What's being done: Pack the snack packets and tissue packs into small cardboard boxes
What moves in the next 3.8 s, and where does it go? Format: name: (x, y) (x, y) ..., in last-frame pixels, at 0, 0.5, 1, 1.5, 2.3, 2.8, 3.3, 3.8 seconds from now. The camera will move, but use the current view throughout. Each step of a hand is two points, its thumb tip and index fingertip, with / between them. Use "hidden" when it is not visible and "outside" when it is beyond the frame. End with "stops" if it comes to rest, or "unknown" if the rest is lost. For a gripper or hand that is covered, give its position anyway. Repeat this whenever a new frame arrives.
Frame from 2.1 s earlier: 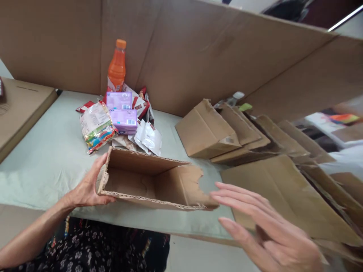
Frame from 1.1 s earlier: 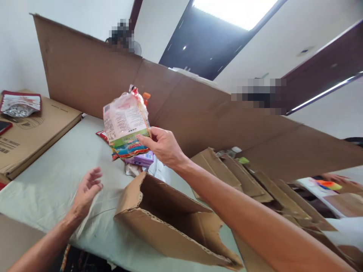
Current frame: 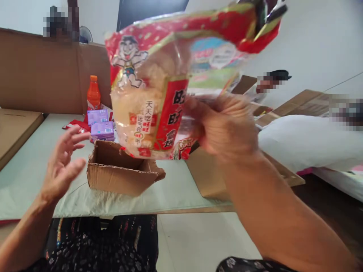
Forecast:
small cardboard box: (122, 170) (130, 170) (130, 165) (136, 162) (136, 161) (135, 162) (129, 172) (44, 150)
colorful rice cracker packets: (176, 83) (117, 159) (123, 160) (135, 160) (135, 160) hidden hidden hidden
left hand: (85, 158)/(86, 130) (102, 169)/(105, 173) (102, 171)/(103, 160) (110, 168)/(113, 163) (117, 164)/(115, 151) (114, 165)/(120, 162) (111, 193)/(122, 173) (27, 170)/(32, 155)
right hand: (170, 105)/(172, 103) (131, 160)/(133, 166) (140, 162)/(129, 164) (158, 150)/(149, 151) (172, 155)/(164, 148) (156, 183)/(147, 165) (156, 185)/(145, 170) (81, 151)/(74, 142)

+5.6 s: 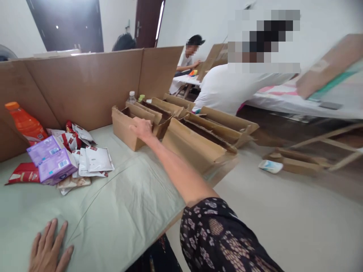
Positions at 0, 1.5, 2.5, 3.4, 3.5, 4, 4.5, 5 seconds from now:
small taped cardboard box: (132, 128) (78, 232) hidden (83, 271) (83, 270) outside outside (72, 249)
purple tissue pack: (57, 166) (57, 166) hidden (60, 221) (69, 228) (73, 228) (56, 236) (71, 231)
left hand: (65, 247)/(65, 224) outside unknown
right hand: (132, 125)/(134, 122) (80, 180)/(74, 151) unknown

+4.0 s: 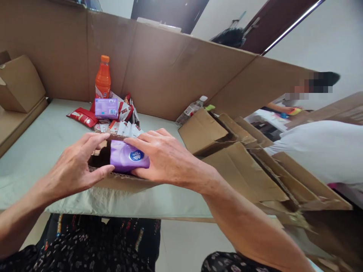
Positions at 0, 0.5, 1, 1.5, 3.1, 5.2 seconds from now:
small taped cardboard box: (122, 178) (122, 181) (125, 167) (125, 165) (131, 175) (136, 156)
purple tissue pack: (129, 156) (133, 149) (123, 158) (103, 161) (112, 156) (112, 156)
purple tissue pack: (106, 108) (106, 108) (106, 108) (106, 108) (85, 106) (138, 157)
left hand: (111, 164)/(113, 140) (119, 164)/(115, 129) (110, 182)/(97, 171) (102, 184)/(97, 179) (96, 123)/(100, 92) (102, 163)/(96, 132)
right hand: (133, 167)/(125, 146) (143, 169)/(147, 113) (128, 166)/(125, 151) (104, 171)/(104, 156) (122, 131)/(115, 84) (162, 167)/(157, 150)

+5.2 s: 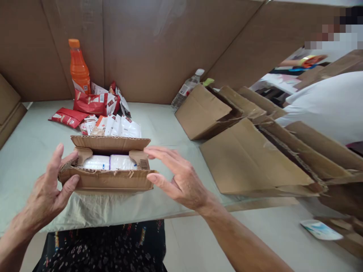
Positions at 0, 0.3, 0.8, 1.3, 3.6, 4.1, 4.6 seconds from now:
small taped cardboard box: (111, 168) (105, 171) (102, 170) (106, 174) hidden hidden hidden
small cardboard box with torn flaps: (252, 160) (252, 160) (252, 160) (252, 160) (252, 160) (227, 146) (106, 180)
left hand: (78, 178)/(61, 144) (71, 190)/(38, 166) (75, 181)/(55, 158) (78, 191)/(85, 166) (106, 195)/(115, 179) (120, 202)/(131, 187) (91, 202)/(71, 150)
right hand: (147, 173)/(141, 151) (132, 181)/(128, 172) (127, 175)/(126, 147) (133, 199)/(126, 169) (176, 153)/(173, 141) (231, 153)/(222, 151) (139, 198)/(131, 201)

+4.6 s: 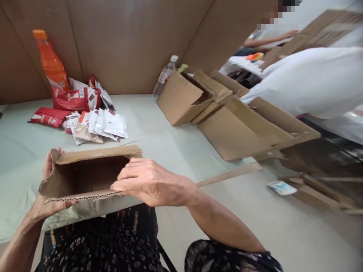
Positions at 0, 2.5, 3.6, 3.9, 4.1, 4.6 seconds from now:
small cardboard box with torn flaps: (91, 175) (93, 169) (98, 174) (98, 169) (99, 174) (94, 169)
white Super Meal packet: (115, 124) (115, 124) (138, 111) (154, 88) (96, 149) (88, 177)
right hand: (120, 186)/(114, 191) (116, 154)/(111, 137) (138, 114)/(133, 121) (166, 118)/(155, 120) (115, 158)/(110, 164) (113, 174)/(101, 176)

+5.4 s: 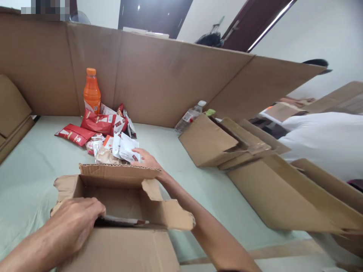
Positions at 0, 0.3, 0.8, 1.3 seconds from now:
small cardboard box with torn flaps: (116, 212) (115, 208) (118, 201) hidden
white Super Meal packet: (122, 221) (122, 214) (122, 211) hidden
right hand: (131, 162)/(128, 153) (131, 162)/(127, 156) (126, 127)/(122, 122) (107, 121)/(104, 120)

